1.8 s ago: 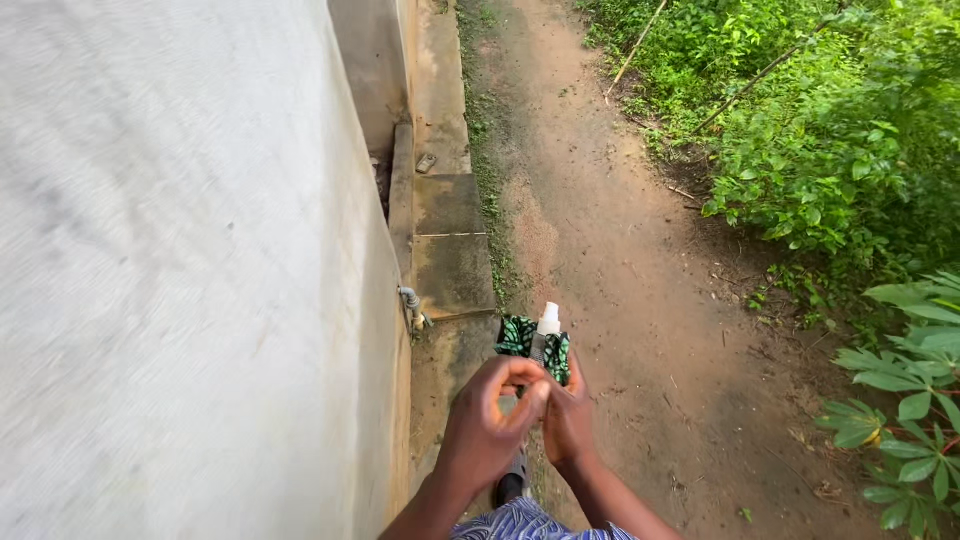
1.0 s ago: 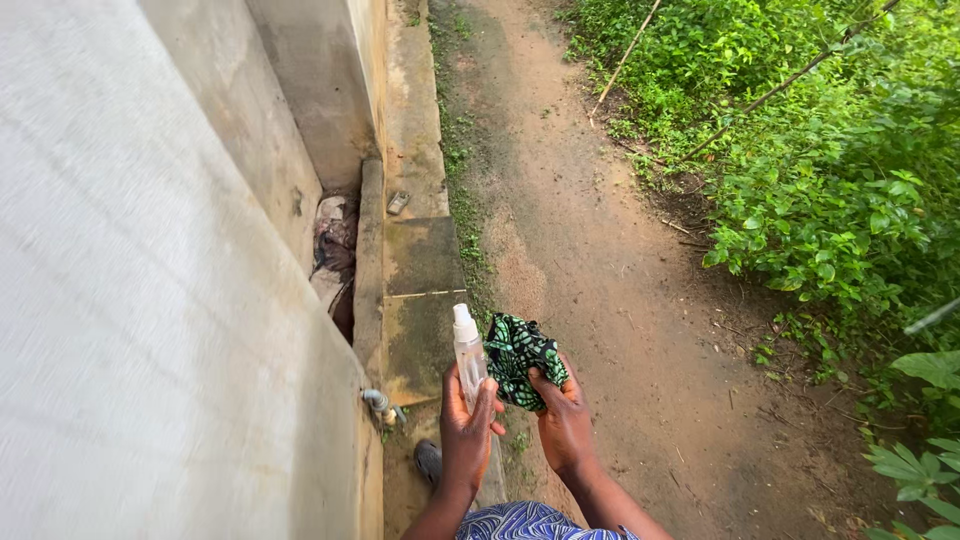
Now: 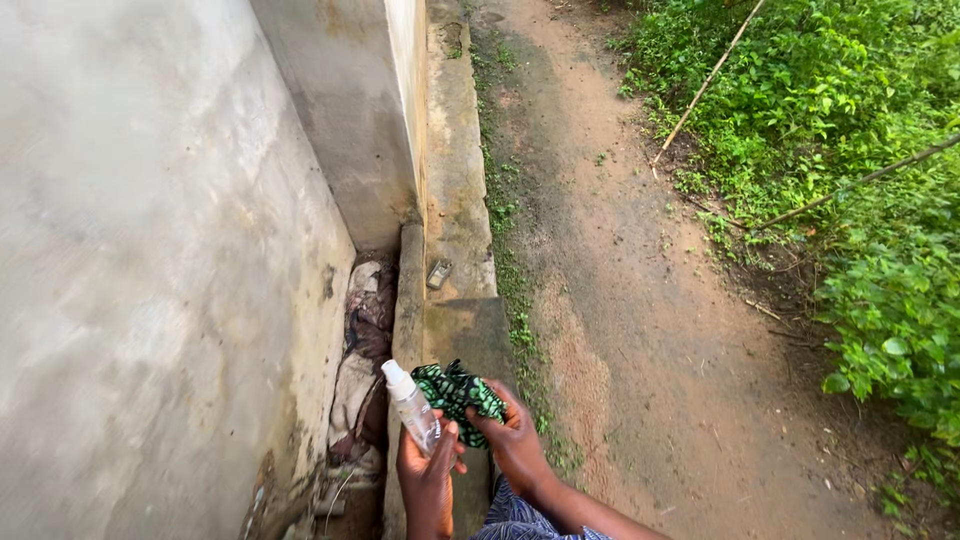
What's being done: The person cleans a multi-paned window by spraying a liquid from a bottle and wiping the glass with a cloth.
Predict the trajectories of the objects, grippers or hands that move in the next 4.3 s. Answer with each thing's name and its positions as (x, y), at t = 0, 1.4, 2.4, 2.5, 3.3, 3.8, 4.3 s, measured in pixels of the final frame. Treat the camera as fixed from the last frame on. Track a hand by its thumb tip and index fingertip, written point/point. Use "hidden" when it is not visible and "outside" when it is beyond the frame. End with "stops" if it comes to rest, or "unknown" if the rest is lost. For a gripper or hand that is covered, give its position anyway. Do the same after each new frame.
small clear spray bottle: (413, 408) (426, 98) (427, 33) (432, 31) outside outside outside
green and black patterned cloth: (458, 399) (463, 100) (451, 27) (453, 29) (413, 6) outside outside
left hand: (453, 427)/(440, 414) (445, 106)/(442, 107) (441, 39)/(437, 39) (444, 35)/(441, 36) outside outside outside
right hand: (471, 415)/(464, 391) (471, 99)/(470, 96) (456, 28)/(460, 24) (456, 32)/(460, 25) (417, 6)/(415, 2) outside outside

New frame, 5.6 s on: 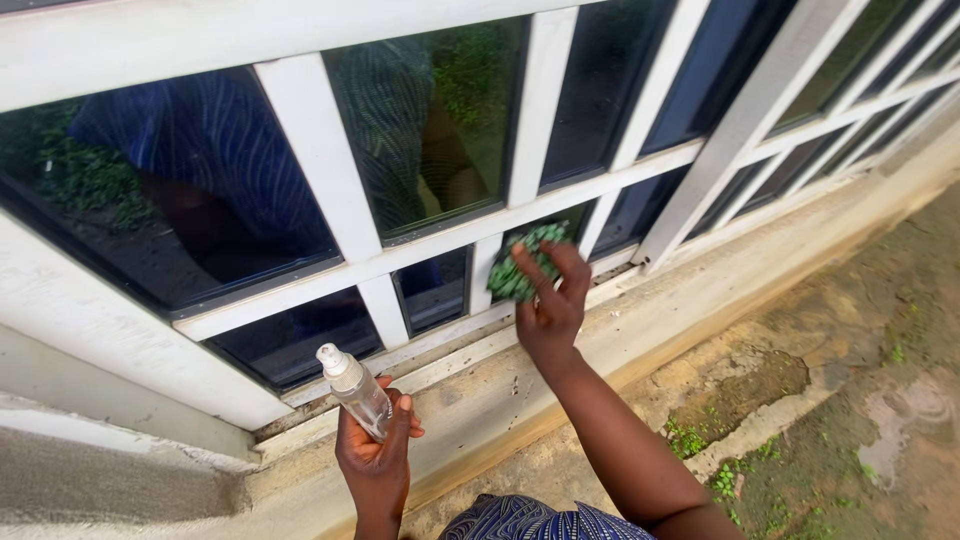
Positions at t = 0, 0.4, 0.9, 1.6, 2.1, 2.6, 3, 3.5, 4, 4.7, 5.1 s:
small clear spray bottle: (357, 391) (317, 404) (341, 401) (348, 405) (345, 412) (339, 418) (349, 419) (347, 430) (344, 439) (311, 442) (356, 434)
green and black patterned cloth: (528, 262) (554, 281) (554, 266) (496, 296) (438, 300) (392, 323) (409, 318) (441, 321) (426, 257) (378, 247) (402, 138)
left hand: (407, 399)/(388, 379) (359, 392)/(335, 378) (372, 396)/(351, 382) (380, 407)/(340, 387) (374, 414)/(336, 391) (369, 416)/(336, 395) (374, 423)/(342, 403) (373, 432)/(339, 406) (373, 440)/(341, 411) (351, 441)/(326, 419) (388, 433)/(362, 409)
right hand: (531, 290)/(518, 255) (552, 286)/(552, 268) (546, 273)/(555, 250) (494, 303)/(495, 287) (435, 305)/(417, 287) (410, 327)/(390, 296) (421, 334)/(382, 311) (440, 332)/(429, 306) (413, 277)/(407, 250) (385, 248)/(355, 216) (392, 158)/(355, 131)

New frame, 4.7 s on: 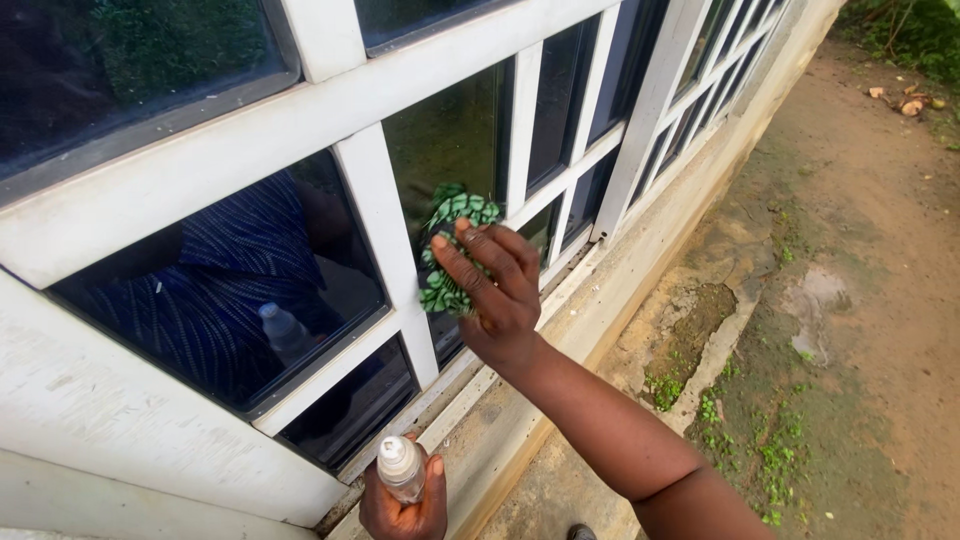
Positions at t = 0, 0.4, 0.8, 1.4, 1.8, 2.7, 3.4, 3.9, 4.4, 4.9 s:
small clear spray bottle: (401, 469) (437, 449) (460, 425) (542, 359) (537, 349) (528, 316) (584, 269) (595, 272) (613, 258) (609, 259)
green and black patterned cloth: (458, 252) (469, 150) (524, 180) (609, 147) (576, 161) (627, 139) (668, 152) outside (731, 17) (703, 73)
left hand: (437, 456)/(407, 444) (465, 438)/(434, 425) (493, 411)/(465, 403) (570, 352)/(542, 340) (564, 341)/(537, 330) (557, 309)/(524, 292) (605, 267)/(571, 256) (613, 264)/(580, 252) (630, 255)/(598, 242) (632, 257)/(595, 246)
right hand: (457, 253)/(439, 228) (455, 170)/(438, 150) (509, 204)/(507, 186) (612, 154)/(602, 134) (593, 182)/(577, 147) (635, 154)/(614, 136) (679, 162)/(670, 151) (720, 2)/outside (720, 29)/(723, 17) (706, 81)/(697, 70)

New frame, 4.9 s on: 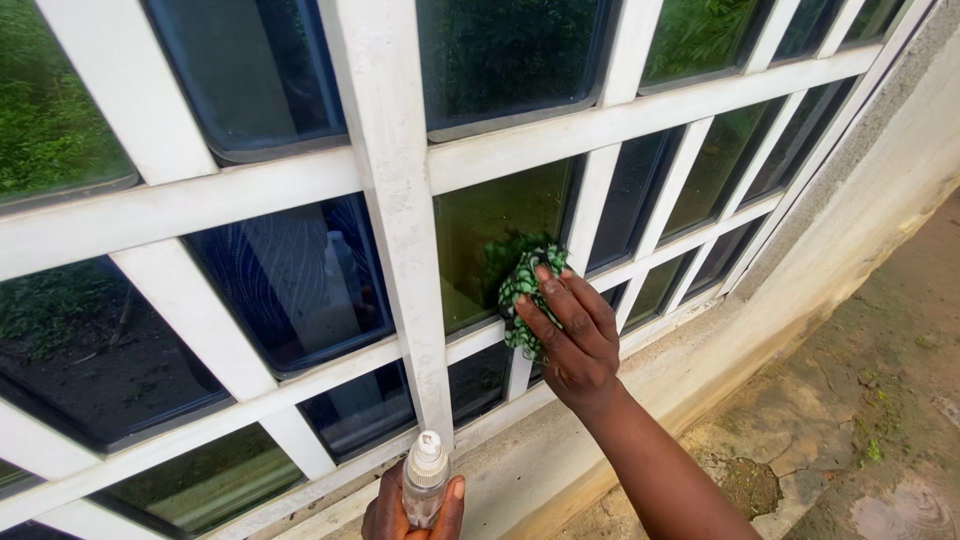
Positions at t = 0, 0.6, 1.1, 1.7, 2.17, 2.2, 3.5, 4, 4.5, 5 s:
small clear spray bottle: (425, 480) (426, 488) (435, 485) (549, 427) (599, 414) (602, 413) (649, 336) (717, 291) (737, 265) (819, 274)
green and black patterned cloth: (534, 299) (585, 307) (601, 270) (653, 274) (744, 138) (723, 161) (728, 166) (895, 64) (869, 106) (893, 206)
left hand: (456, 487)/(417, 453) (456, 488)/(418, 457) (463, 489)/(432, 450) (572, 434)/(537, 400) (628, 416)/(587, 392) (631, 414)/(588, 390) (680, 342)/(650, 323) (747, 291)/(715, 276) (768, 270)/(743, 257) (848, 281)/(824, 265)
right hand: (544, 306)/(517, 296) (568, 312)/(572, 304) (591, 275)/(592, 261) (657, 279)/(647, 267) (725, 171)/(731, 150) (710, 178)/(716, 162) (728, 175)/(739, 158) (873, 83)/(893, 55) (868, 119)/(873, 100) (905, 225)/(909, 204)

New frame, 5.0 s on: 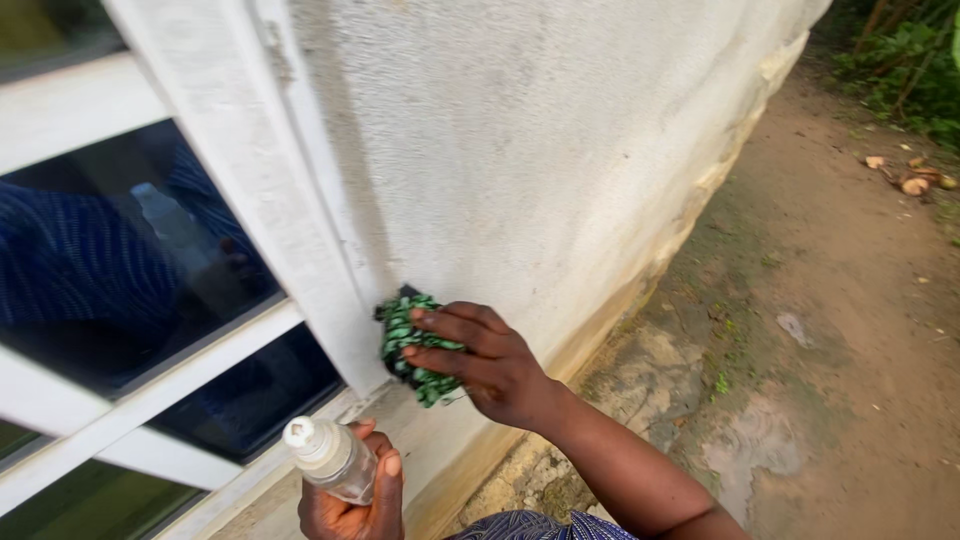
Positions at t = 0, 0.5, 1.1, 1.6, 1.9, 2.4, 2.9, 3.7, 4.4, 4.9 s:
small clear spray bottle: (333, 461) (612, 420) (704, 368) (759, 294) (784, 257) (769, 206) (701, 145) (687, 118) (697, 122) (718, 140)
green and black patterned cloth: (415, 345) (693, 430) (764, 421) (807, 328) (850, 287) (817, 236) (720, 170) (712, 128) (725, 119) (746, 126)
left hand: (390, 453)/(359, 432) (639, 462)/(630, 432) (722, 417)/(714, 393) (779, 322)/(771, 309) (813, 284)/(800, 271) (791, 226)/(780, 220) (718, 155)/(708, 153) (707, 127)/(696, 125) (720, 128)/(703, 127) (741, 141)/(722, 141)
right hand: (458, 357)/(413, 355) (705, 452)/(722, 447) (777, 448)/(790, 431) (819, 350)/(825, 329) (864, 302)/(872, 288) (832, 246)/(834, 234) (731, 177)/(734, 167) (724, 134)/(723, 125) (734, 120)/(730, 114) (755, 125)/(747, 121)

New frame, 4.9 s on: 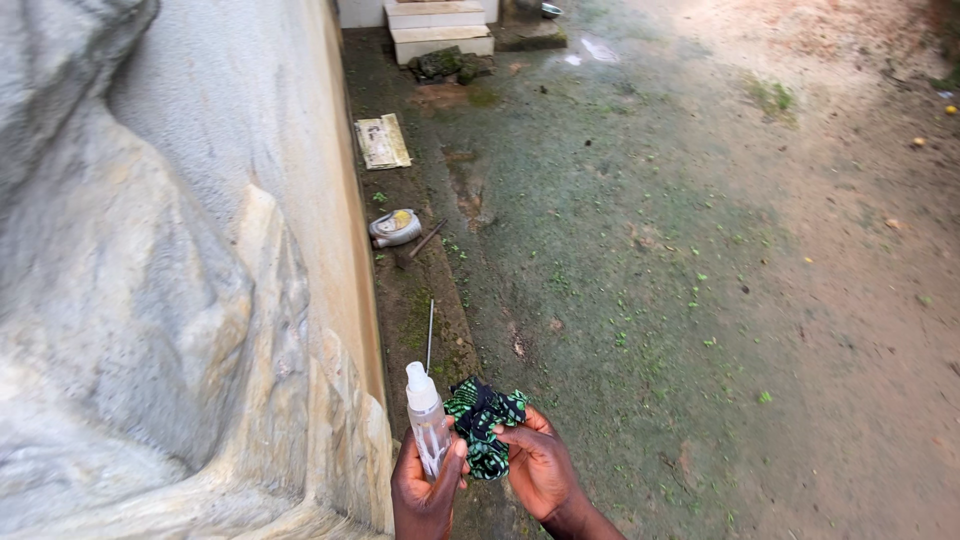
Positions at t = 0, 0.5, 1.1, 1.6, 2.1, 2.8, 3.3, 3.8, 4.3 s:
small clear spray bottle: (427, 420) (399, 500) outside outside outside outside outside outside outside
green and black patterned cloth: (483, 423) (467, 471) outside outside outside outside outside outside outside
left hand: (460, 445)/(447, 420) (444, 518)/(420, 483) outside outside outside outside outside outside outside
right hand: (501, 430)/(500, 412) (488, 476)/(468, 440) outside outside outside outside outside outside outside

